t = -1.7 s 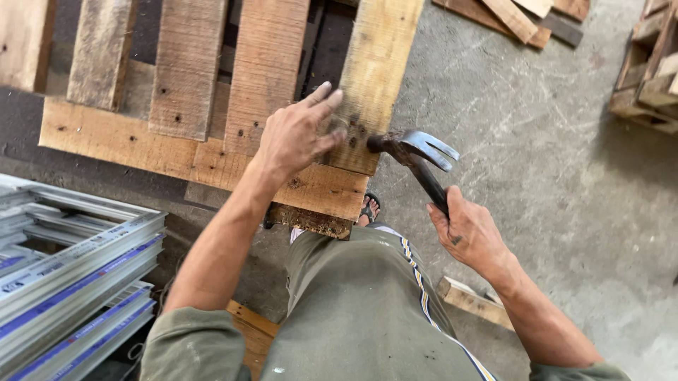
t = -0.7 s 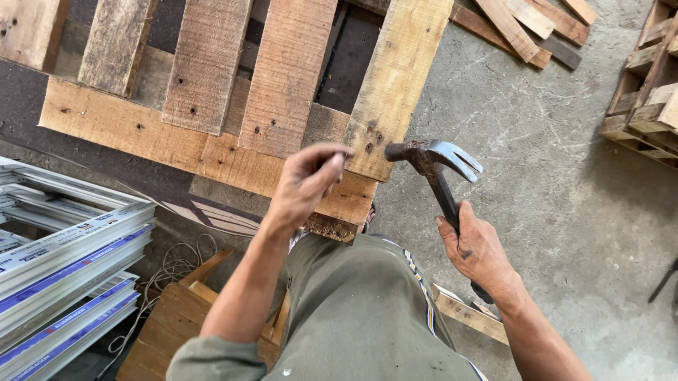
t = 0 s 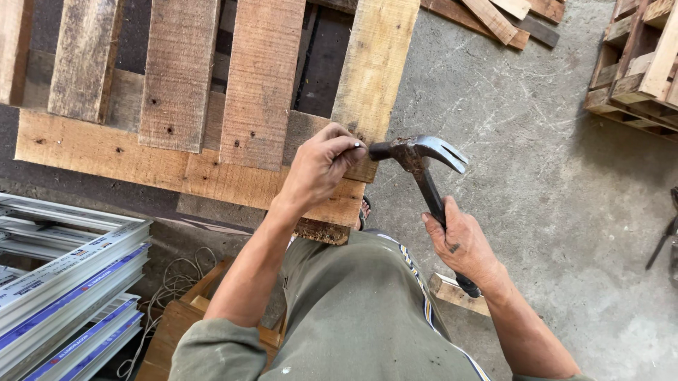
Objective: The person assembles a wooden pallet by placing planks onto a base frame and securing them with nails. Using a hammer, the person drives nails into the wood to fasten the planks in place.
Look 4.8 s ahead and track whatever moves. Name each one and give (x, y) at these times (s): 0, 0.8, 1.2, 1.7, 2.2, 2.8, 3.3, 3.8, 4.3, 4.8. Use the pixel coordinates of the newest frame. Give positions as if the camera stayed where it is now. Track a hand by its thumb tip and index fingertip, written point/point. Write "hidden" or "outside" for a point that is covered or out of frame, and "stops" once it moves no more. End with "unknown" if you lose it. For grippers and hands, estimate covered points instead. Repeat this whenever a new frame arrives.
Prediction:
claw hammer with black handle: (426, 185) (554, 209) (525, 196) (472, 185) (617, 210) (636, 235) (467, 179) (437, 183) (441, 186) (467, 156)
small steel nail: (357, 146) (366, 158) stops
left hand: (363, 154)/(363, 147) (367, 161)/(369, 154) (366, 160)/(368, 152) (347, 133)/(326, 105) (341, 128)/(327, 116) (344, 130)/(327, 114) (344, 130)/(331, 115) (341, 134)/(327, 115) (341, 126)/(329, 110) (344, 122)/(333, 108)
right hand: (424, 218)/(439, 215) (497, 243)/(493, 234) (488, 232)/(497, 226) (467, 222)/(469, 219) (495, 222)/(502, 212) (486, 214)/(492, 212) (480, 211)/(489, 213) (465, 199)/(478, 196) (457, 218)/(469, 221) (474, 194)/(481, 197)

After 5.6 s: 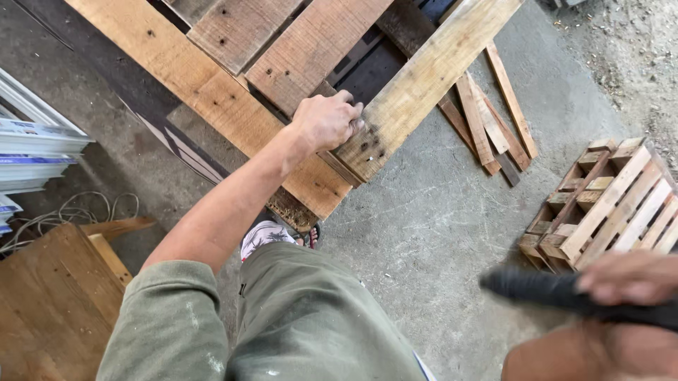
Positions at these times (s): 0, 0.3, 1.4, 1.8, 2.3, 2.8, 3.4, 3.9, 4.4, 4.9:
claw hammer with black handle: (593, 296) (459, 208) (608, 222) (470, 193) (470, 198) (459, 203) (476, 204) (414, 203) (402, 217) (394, 226)
left hand: (363, 121)/(359, 111) (358, 127)/(354, 117) (364, 121)/(360, 115) (363, 123)/(359, 118) (369, 118)/(365, 114) (360, 123)/(358, 111) (364, 118)/(363, 109) (367, 116)/(367, 102) (273, 250)/(272, 238) (251, 170)/(255, 158)
right hand: (619, 284)/(590, 266) (455, 229)/(458, 236) (519, 241)/(512, 238) (468, 226)/(470, 231) (467, 237)/(472, 239) (454, 226)/(456, 230) (470, 244)/(467, 243) (411, 236)/(424, 235) (389, 240)/(392, 245) (377, 246)/(376, 249)

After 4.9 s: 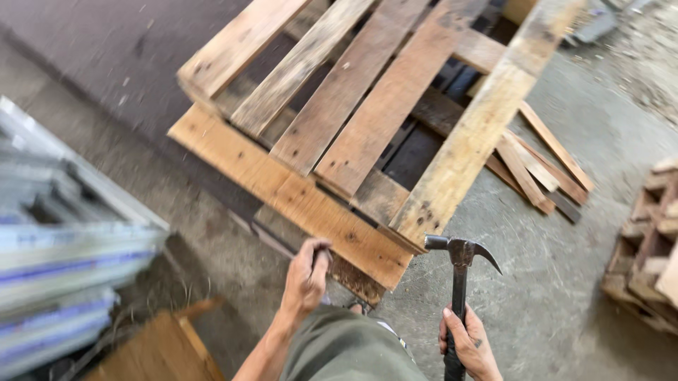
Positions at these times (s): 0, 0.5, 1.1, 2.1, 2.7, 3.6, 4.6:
claw hammer with black handle: (459, 291) (435, 306) (436, 306) (433, 307) (435, 303) (434, 303) (423, 300)
reddish-orange wooden plank: (408, 83) (430, 34) (440, 43) (404, 98) stops
dark brown wooden plank: (352, 76) (352, 76) (352, 76) (372, 23) (370, 19) (346, 72) (346, 72)
narrow weathered grey plank: (305, 61) (305, 61) (305, 61) (305, 61) (305, 61) (296, 44) (303, 46)
left hand: (326, 256)/(327, 245) (405, 132)/(386, 82) (411, 141)/(402, 91) (354, 107)/(328, 64) (354, 112)/(327, 62) (295, 98)/(274, 62) (339, 205)/(359, 173)
right hand: (446, 313)/(445, 316) (413, 319)/(414, 322) (413, 320)/(413, 323) (409, 317)/(409, 318) (410, 316)/(410, 318) (412, 312)/(412, 313) (399, 304)/(399, 306)

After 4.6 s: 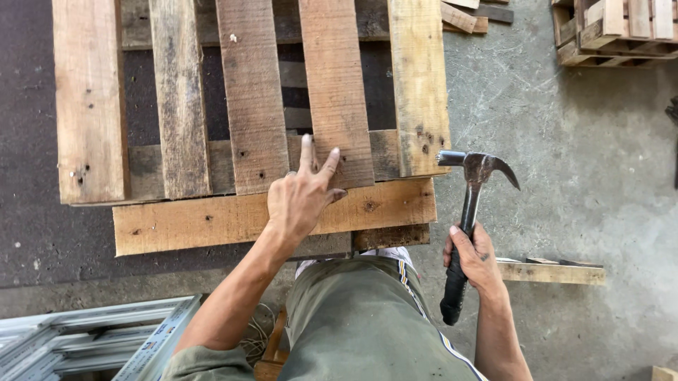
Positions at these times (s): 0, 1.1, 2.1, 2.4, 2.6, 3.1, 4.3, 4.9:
left hand: (343, 195)/(336, 149) (341, 189)/(335, 149) (343, 185)/(332, 145) (325, 172)/(333, 144) (340, 182)/(333, 147) (340, 184)/(331, 148) (346, 151)/(349, 143) (362, 153)/(365, 140)

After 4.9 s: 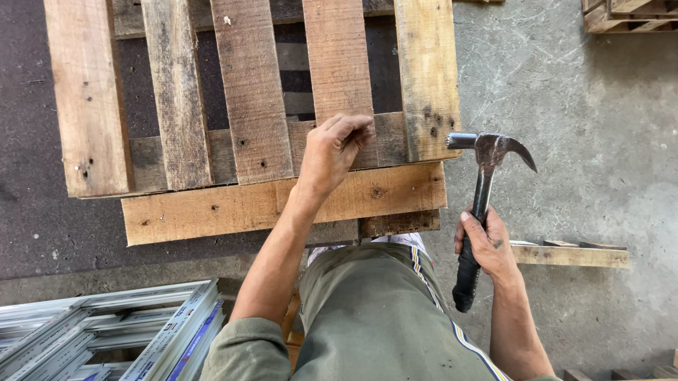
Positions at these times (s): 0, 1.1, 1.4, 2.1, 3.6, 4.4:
claw hammer with black handle: (481, 199) (435, 174) (483, 157) (480, 196) (586, 213) (624, 189)
left hand: (368, 137)/(371, 124) (368, 141)/(369, 134) (368, 141)/(369, 133) (359, 57)/(299, 23) (353, 61)/(317, 54) (353, 60)/(316, 50)
right hand: (464, 217)/(465, 217) (446, 202)/(450, 186) (449, 194)/(458, 180) (474, 228)/(469, 217) (462, 206)/(465, 202) (521, 211)/(518, 198)

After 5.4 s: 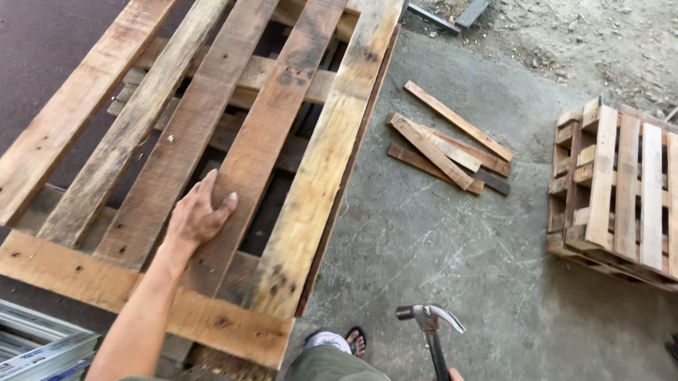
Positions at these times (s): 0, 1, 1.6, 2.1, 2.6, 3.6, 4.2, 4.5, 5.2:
claw hammer with black handle: (435, 349) (470, 108) outside outside outside outside outside outside outside
left hand: (234, 195)/(209, 169) outside outside outside outside outside outside outside (310, 0)/(294, 14)
right hand: (420, 362)/(427, 361) (470, 123)/(471, 126) (473, 13)/(474, 15) outside outside outside outside outside outside

